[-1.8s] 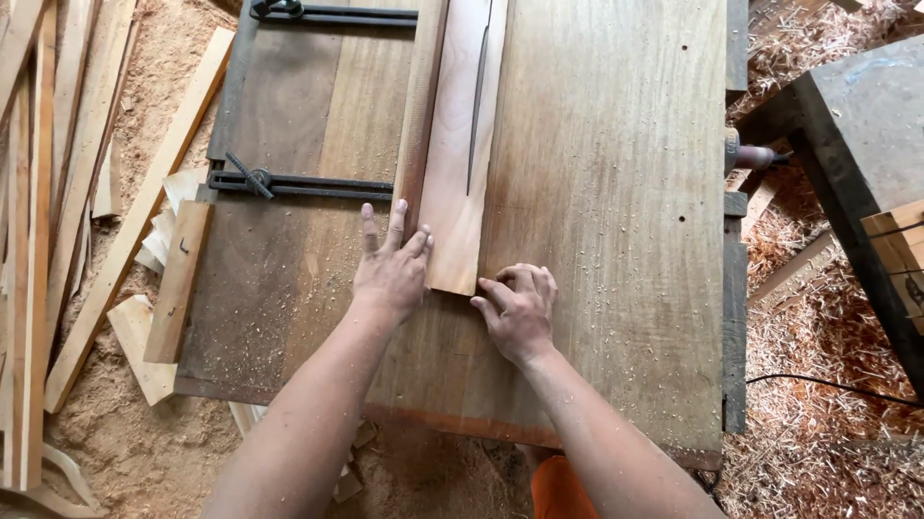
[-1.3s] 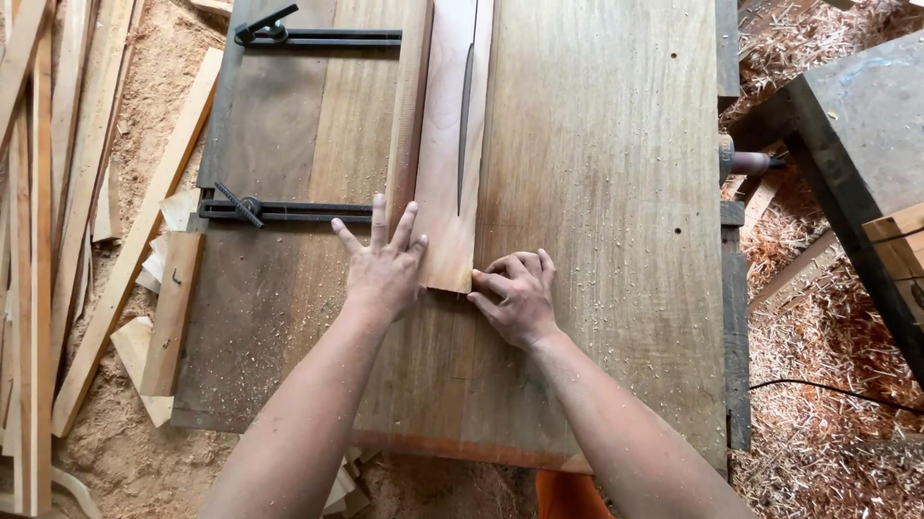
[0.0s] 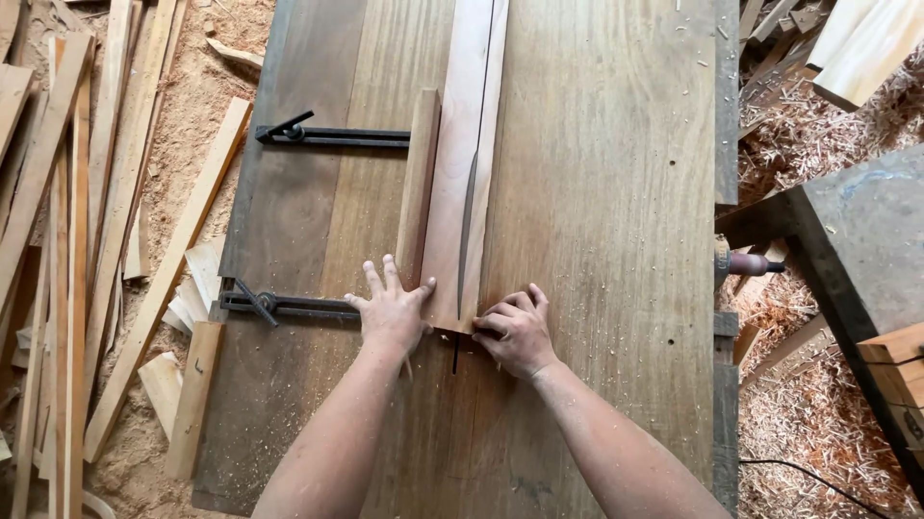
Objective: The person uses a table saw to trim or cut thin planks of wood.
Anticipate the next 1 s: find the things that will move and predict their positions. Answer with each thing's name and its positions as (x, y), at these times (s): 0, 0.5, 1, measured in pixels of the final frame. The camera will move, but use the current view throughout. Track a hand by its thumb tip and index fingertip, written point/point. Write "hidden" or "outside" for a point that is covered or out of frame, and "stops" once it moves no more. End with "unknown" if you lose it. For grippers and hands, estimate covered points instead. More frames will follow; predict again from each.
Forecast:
pale pinkish wooden plank: (468, 156) (456, 131) (453, 42)
thin pinkish wood strip: (487, 159) (481, 141) (528, 47)
left hand: (430, 331)/(431, 281) (429, 307)/(430, 258) (433, 211)/(435, 169)
right hand: (476, 338)/(477, 326) (478, 320)/(479, 311) (564, 221)/(565, 208)

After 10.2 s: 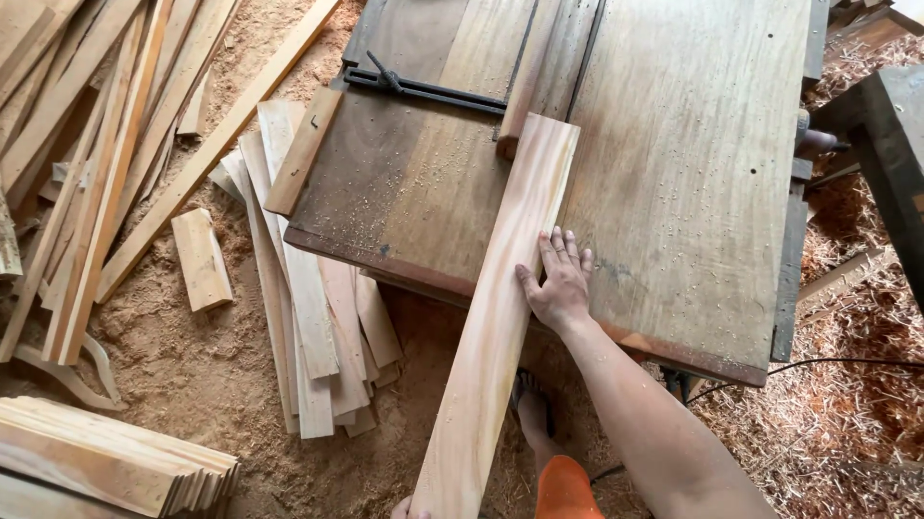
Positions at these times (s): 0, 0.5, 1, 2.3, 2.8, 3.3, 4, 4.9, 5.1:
pink-streaked wooden plank: (495, 324) (497, 313) (503, 301) (513, 270) (518, 249) (519, 225) (530, 174) (541, 134) (542, 131)
right hand: (520, 268)/(547, 233) (523, 260)/(549, 226) (526, 243)/(551, 211) (528, 257)/(552, 223) (526, 241)/(551, 210) (517, 271)/(545, 232) (510, 270)/(538, 235) (521, 236)/(547, 198) (522, 234)/(547, 197)

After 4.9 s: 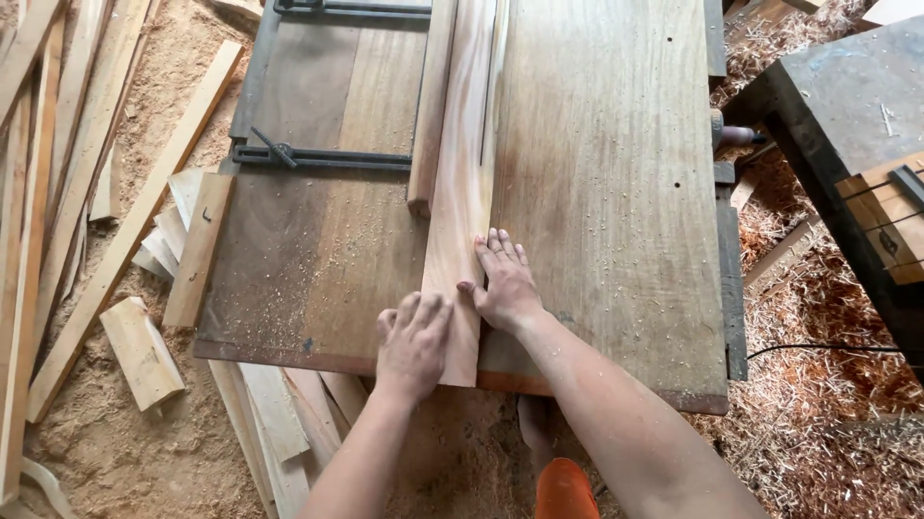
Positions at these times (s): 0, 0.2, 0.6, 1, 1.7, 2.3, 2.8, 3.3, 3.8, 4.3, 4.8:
pink-streaked wooden plank: (463, 173) (464, 170) (468, 163) (472, 148) (475, 128) (480, 109) (487, 90) (489, 58) (488, 44) (485, 47) (485, 39)
thin pale wood strip: hidden hidden hidden hidden hidden hidden hidden (514, 64) (512, 48) stops
left hand: (441, 327)/(445, 296) (443, 379)/(443, 302) (434, 378)/(444, 293) (438, 347)/(444, 279) (436, 288)/(448, 243) (452, 262)/(455, 214) (458, 238)/(458, 187) (466, 220)/(466, 170) (464, 207)/(464, 158) (461, 202)/(464, 158) (464, 193)/(465, 148)
right hand: (461, 282)/(483, 236) (462, 280)/(483, 234) (461, 325)/(481, 276) (464, 293)/(484, 246) (464, 298)/(480, 247) (485, 265)/(483, 225) (495, 238)/(498, 223) (501, 215)/(504, 207) (501, 199)/(503, 188) (501, 199)/(501, 191) (499, 188)/(499, 181)

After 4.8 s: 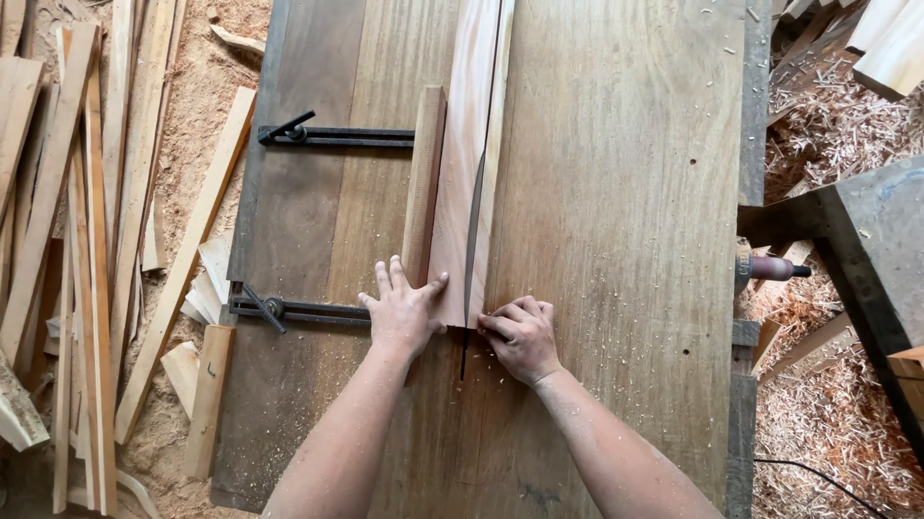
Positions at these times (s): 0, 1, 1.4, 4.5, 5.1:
pink-streaked wooden plank: (463, 156) outside outside hidden hidden
thin pale wood strip: (492, 159) (548, 47) (541, 18) hidden hidden
left hand: (443, 333)/(446, 277) (448, 156)/(445, 103) (469, 71)/(425, 36) outside unknown
right hand: (481, 328)/(482, 318) (583, 220)/(603, 219) (587, 207)/(603, 202) unknown

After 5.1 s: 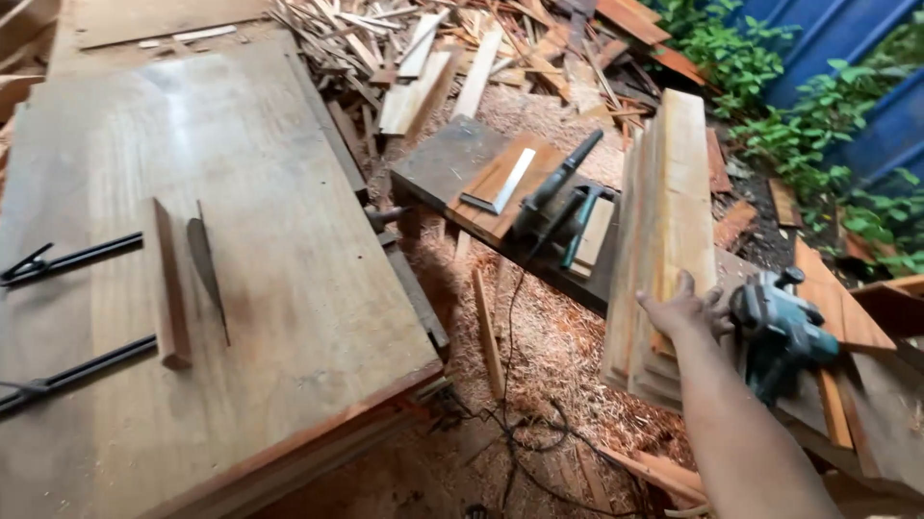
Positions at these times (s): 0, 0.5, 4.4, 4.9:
yellowish wooden plank: (683, 209) (625, 346) (278, 485) (278, 446)
right hand: (637, 295)/(688, 275) (622, 443)/(595, 430) (278, 470)/(292, 416) (274, 424)/(287, 377)

